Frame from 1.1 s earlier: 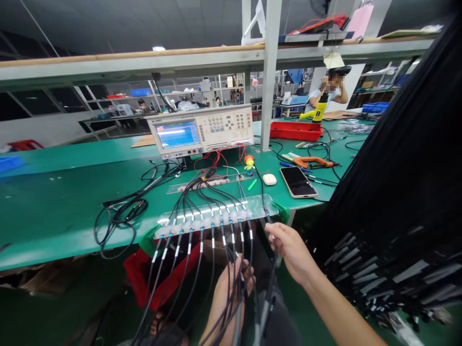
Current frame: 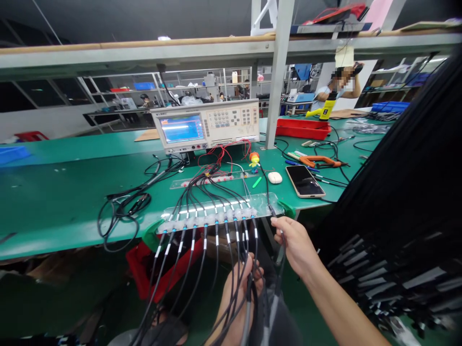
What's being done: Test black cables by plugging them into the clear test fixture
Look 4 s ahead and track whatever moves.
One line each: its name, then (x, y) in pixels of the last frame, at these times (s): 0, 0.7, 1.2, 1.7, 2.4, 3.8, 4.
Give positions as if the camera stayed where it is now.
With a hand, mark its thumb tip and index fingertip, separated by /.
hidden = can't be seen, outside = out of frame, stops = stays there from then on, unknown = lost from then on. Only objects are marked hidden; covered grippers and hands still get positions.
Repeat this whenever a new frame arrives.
bundle of black cables: (242, 286) (241, 291) (245, 288) (244, 290) (238, 286) (238, 300) (240, 301)
left hand: (250, 256)/(253, 256) (251, 260)/(254, 256) (252, 257)/(255, 262) (252, 260)/(256, 271) (245, 257)/(245, 262) (246, 268)/(247, 273) (245, 269)/(247, 275)
right hand: (271, 217)/(278, 229) (275, 214)/(269, 221) (272, 210)/(269, 220) (262, 248)/(259, 243) (277, 222)/(270, 226) (275, 216)/(269, 221) (274, 217)/(269, 222)

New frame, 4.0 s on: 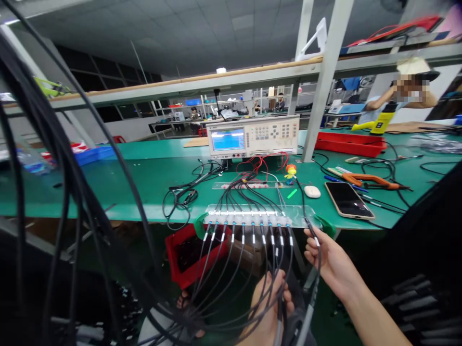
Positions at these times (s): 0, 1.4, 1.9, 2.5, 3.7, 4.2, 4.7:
bundle of black cables: (273, 296) (270, 284) (273, 284) (275, 287) (271, 290) (270, 281) (276, 279)
black cable with white label: (318, 256) (312, 257) (319, 256) (318, 254) (309, 273) hidden hidden
black cable with white label: hidden hidden hidden hidden hidden (303, 268) (315, 253)
left hand: (278, 270)/(280, 275) (279, 260)/(280, 263) (278, 262)/(281, 261) (288, 269)/(286, 266) (290, 275)/(285, 273) (284, 265)/(283, 266) (288, 258)/(287, 255)
right hand: (312, 227)/(306, 231) (313, 231)/(304, 236) (313, 226)/(305, 230) (314, 225)/(305, 229) (304, 266)/(303, 260) (306, 255)/(301, 257) (313, 227)/(304, 227)

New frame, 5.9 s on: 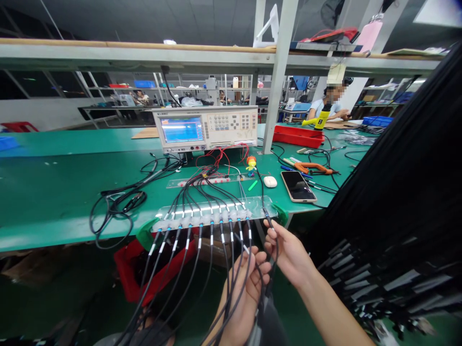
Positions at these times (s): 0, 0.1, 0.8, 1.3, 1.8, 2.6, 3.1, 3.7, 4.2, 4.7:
bundle of black cables: (240, 281) (240, 280) (240, 279) (244, 279) (238, 286) (229, 277) (230, 278) (230, 278) (233, 275) (235, 275)
left hand: (252, 255)/(255, 248) (252, 254)/(256, 248) (249, 251)/(253, 246) (247, 255)/(251, 251) (246, 269)/(246, 262) (244, 257)/(240, 252) (245, 257)/(242, 252) (242, 258)/(240, 251) (236, 257)/(234, 253) (234, 258)/(233, 254)
right hand: (271, 220)/(264, 222) (271, 219)/(264, 221) (271, 217)/(263, 221) (266, 216)/(263, 222) (262, 254)/(264, 243) (270, 223)/(265, 229) (271, 221)/(264, 226) (269, 218)/(264, 224) (266, 220)/(262, 225) (264, 220)/(263, 228)

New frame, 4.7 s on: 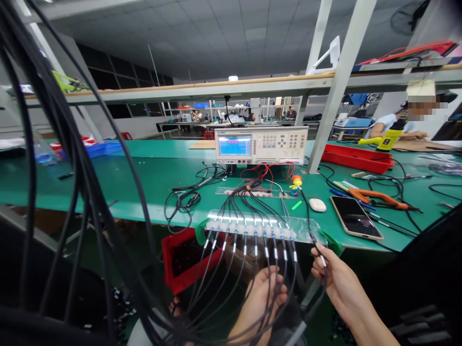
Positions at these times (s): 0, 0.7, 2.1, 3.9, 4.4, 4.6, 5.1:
bundle of black cables: (269, 293) (264, 293) (273, 300) (247, 292) (247, 292) (247, 292) (242, 299)

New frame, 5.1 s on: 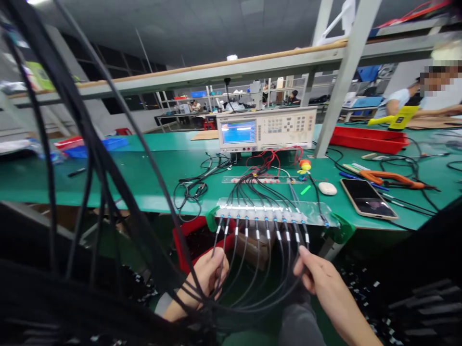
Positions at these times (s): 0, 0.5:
right hand: (298, 249)/(295, 280) (295, 245)/(285, 261)

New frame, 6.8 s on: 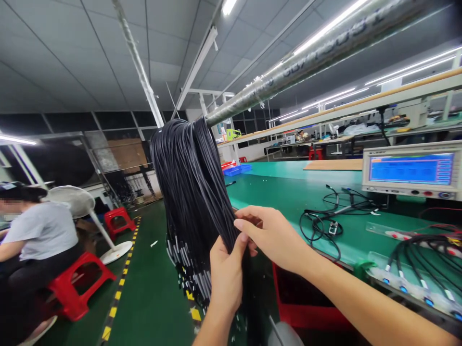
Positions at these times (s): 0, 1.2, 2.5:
left hand: (244, 232)/(246, 230) (231, 234)/(236, 230) (230, 234)/(236, 236)
right hand: (238, 223)/(232, 221) (245, 211)/(249, 225) (220, 222)/(224, 224)

